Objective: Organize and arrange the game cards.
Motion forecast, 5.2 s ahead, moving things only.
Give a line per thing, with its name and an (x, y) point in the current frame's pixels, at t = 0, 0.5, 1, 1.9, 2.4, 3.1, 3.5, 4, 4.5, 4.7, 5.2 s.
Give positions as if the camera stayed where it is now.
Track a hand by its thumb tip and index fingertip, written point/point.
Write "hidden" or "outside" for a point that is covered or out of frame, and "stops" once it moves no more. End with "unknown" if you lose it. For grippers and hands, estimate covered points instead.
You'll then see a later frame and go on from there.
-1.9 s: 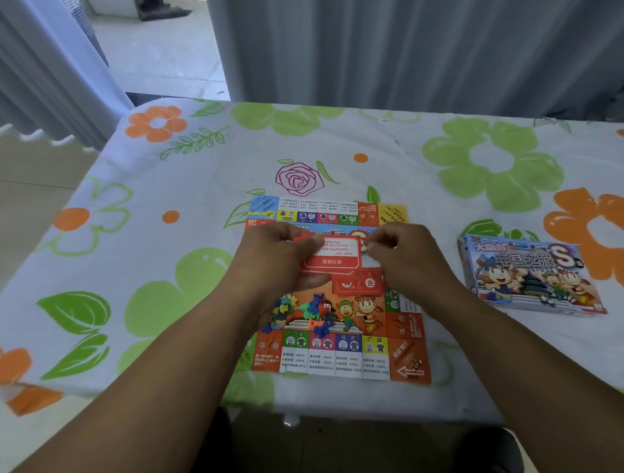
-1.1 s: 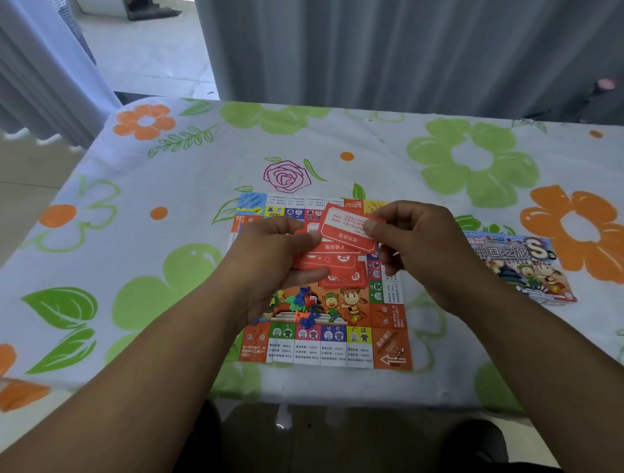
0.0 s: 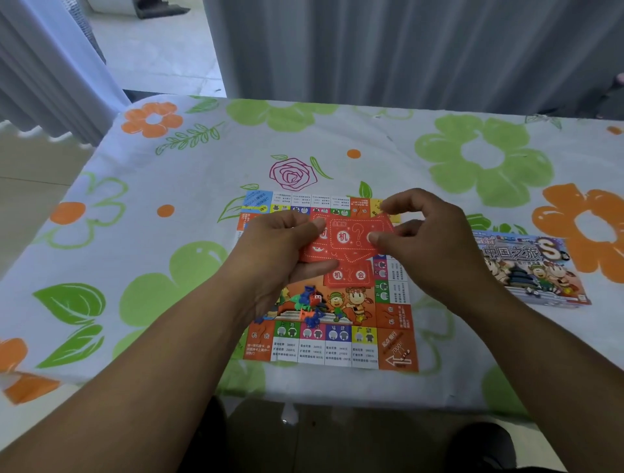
stack of red game cards: (333, 241) (338, 245) (334, 253) (305, 236) (327, 245) (331, 243) (327, 241) (327, 238) (336, 239) (337, 240) (331, 237)
small bunch of red game cards: (359, 233) (363, 222) (359, 219) (354, 271) stops
left hand: (324, 222)/(324, 237) (326, 243)/(334, 232) (332, 223)/(332, 239) (283, 240)/(291, 232) (314, 237)/(319, 241) (325, 236)/(323, 238) (311, 241)/(322, 234) (317, 228)/(319, 229) (320, 235)/(326, 231) (319, 236)/(324, 232) (320, 226)/(320, 235)
right hand: (370, 232)/(380, 210) (377, 230)/(385, 213) (370, 225)/(379, 211) (374, 263)/(381, 251) (351, 238)/(359, 229) (364, 231)/(362, 225) (367, 224)/(376, 216) (391, 226)/(369, 228) (376, 222)/(385, 214) (385, 211)/(398, 198) (381, 216)/(387, 206)

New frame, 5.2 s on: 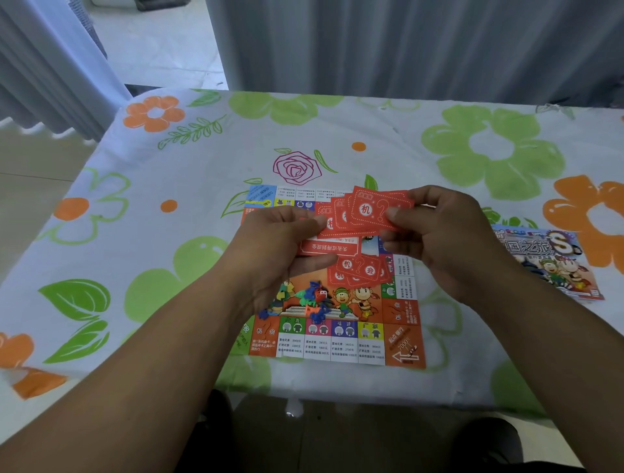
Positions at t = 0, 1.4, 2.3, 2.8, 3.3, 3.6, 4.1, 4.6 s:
stack of red game cards: (336, 232) (359, 239) (365, 267) (355, 271) stops
left hand: (325, 221)/(326, 230) (338, 243)/(325, 228) (356, 291)/(346, 234) (350, 280)/(344, 246) (348, 273)/(349, 245) (341, 267)/(344, 254) (345, 268)/(344, 257) (348, 265)/(352, 242)
right hand: (388, 210)/(394, 200) (373, 240)/(384, 230) (379, 278)/(384, 231) (363, 279)/(357, 246) (364, 278)/(359, 250) (368, 272)/(365, 258) (370, 278)/(361, 254) (373, 281)/(352, 252)

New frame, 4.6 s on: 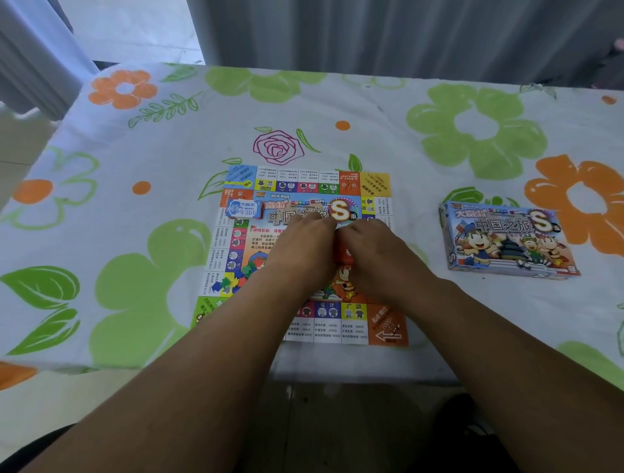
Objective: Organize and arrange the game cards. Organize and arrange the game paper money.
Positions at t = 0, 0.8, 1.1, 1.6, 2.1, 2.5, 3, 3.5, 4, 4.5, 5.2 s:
left hand: (331, 246)/(335, 223) (278, 216)/(281, 178) (245, 212)/(233, 183) (325, 266)/(311, 219) (327, 255)/(325, 223) (330, 253)/(324, 234) (330, 249)/(326, 229) (329, 250)/(325, 231) (327, 253)/(322, 222) (233, 209)/(221, 187) (268, 207)/(241, 207)
right hand: (356, 262)/(335, 233) (378, 214)/(374, 196) (367, 209)/(358, 201) (373, 221)/(359, 218) (366, 230)/(352, 225) (367, 230)/(351, 226) (353, 251)/(346, 222) (347, 257)/(341, 227) (348, 258)/(342, 227) (358, 201)/(362, 188) (322, 220)/(324, 206)

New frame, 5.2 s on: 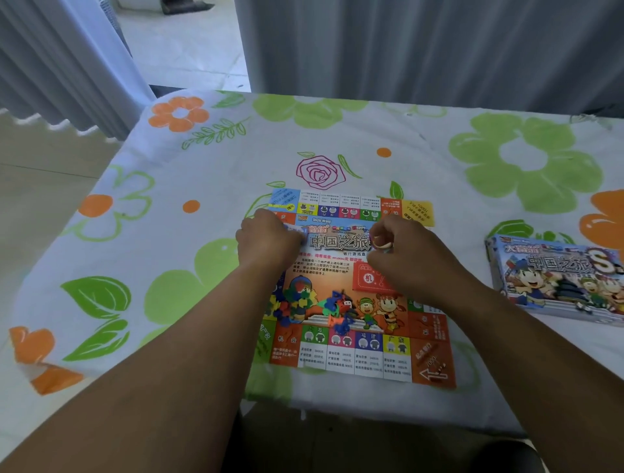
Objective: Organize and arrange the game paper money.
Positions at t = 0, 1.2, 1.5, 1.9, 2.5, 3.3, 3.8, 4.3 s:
stack of paper money: (296, 234) (291, 223) (275, 208) (261, 225) (270, 232) (249, 234) (270, 244) (272, 248)
left hand: (310, 231)/(282, 229) (305, 231)/(291, 232) (285, 212)/(282, 210) (255, 229)/(262, 228) (260, 234)/(266, 236) (236, 236)/(244, 238) (253, 246)/(265, 251) (260, 244)/(260, 243)
right hand: (368, 248)/(369, 234) (358, 247)/(360, 229) (352, 241)/(351, 227) (309, 244)/(313, 231) (292, 242)/(297, 231) (292, 238)/(291, 227) (298, 248)/(277, 232) (306, 255)/(271, 235)

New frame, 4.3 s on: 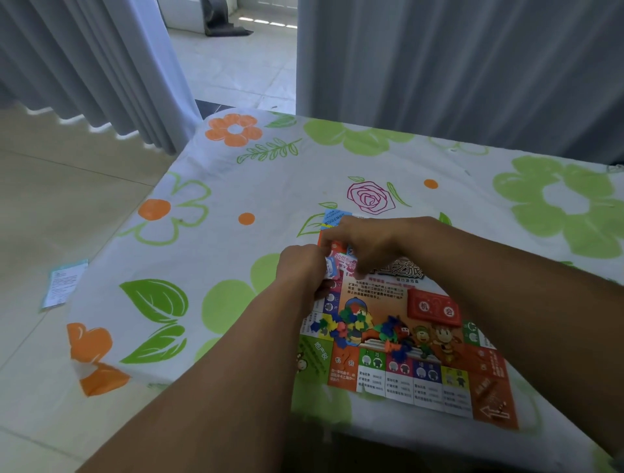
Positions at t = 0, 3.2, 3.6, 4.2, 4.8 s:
stack of paper money: (331, 267) hidden (333, 246) (350, 238) (349, 245)
pink paper banknote: (346, 263) (344, 224) stops
right hand: (359, 277)/(325, 254) (341, 224)/(344, 217) (349, 212)/(355, 225) (361, 235)/(369, 236) (391, 225)/(398, 222)

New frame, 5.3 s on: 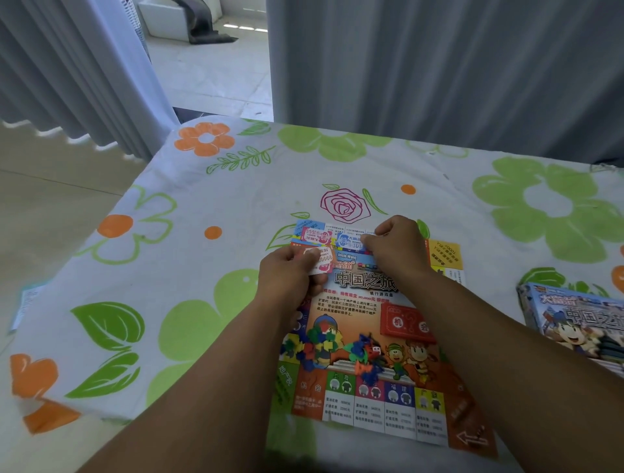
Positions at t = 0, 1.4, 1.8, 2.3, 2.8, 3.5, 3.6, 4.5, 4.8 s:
stack of paper money: (320, 259) (345, 260) (343, 254) (320, 252) (301, 257) (330, 263) (338, 261) (348, 269) (344, 266)
pink paper banknote: hidden hidden hidden (337, 235) (317, 233) stops
brown paper banknote: hidden hidden hidden hidden hidden (327, 240) (340, 236) hidden hidden
left hand: (314, 249)/(318, 258) (338, 259)/(344, 251) (343, 256)/(340, 253) (317, 262)/(320, 248) (297, 259)/(300, 261) (325, 252)/(328, 259) (334, 252)/(334, 259) (349, 247)/(344, 261) (344, 246)/(346, 258)
right hand: (365, 233)/(375, 233) (402, 239)/(413, 257) (346, 252)/(359, 253) (346, 232)/(343, 248) (329, 232)/(330, 235) (336, 247)/(342, 249) (353, 240)/(358, 246) (376, 225)/(382, 250) (360, 235)/(367, 247)

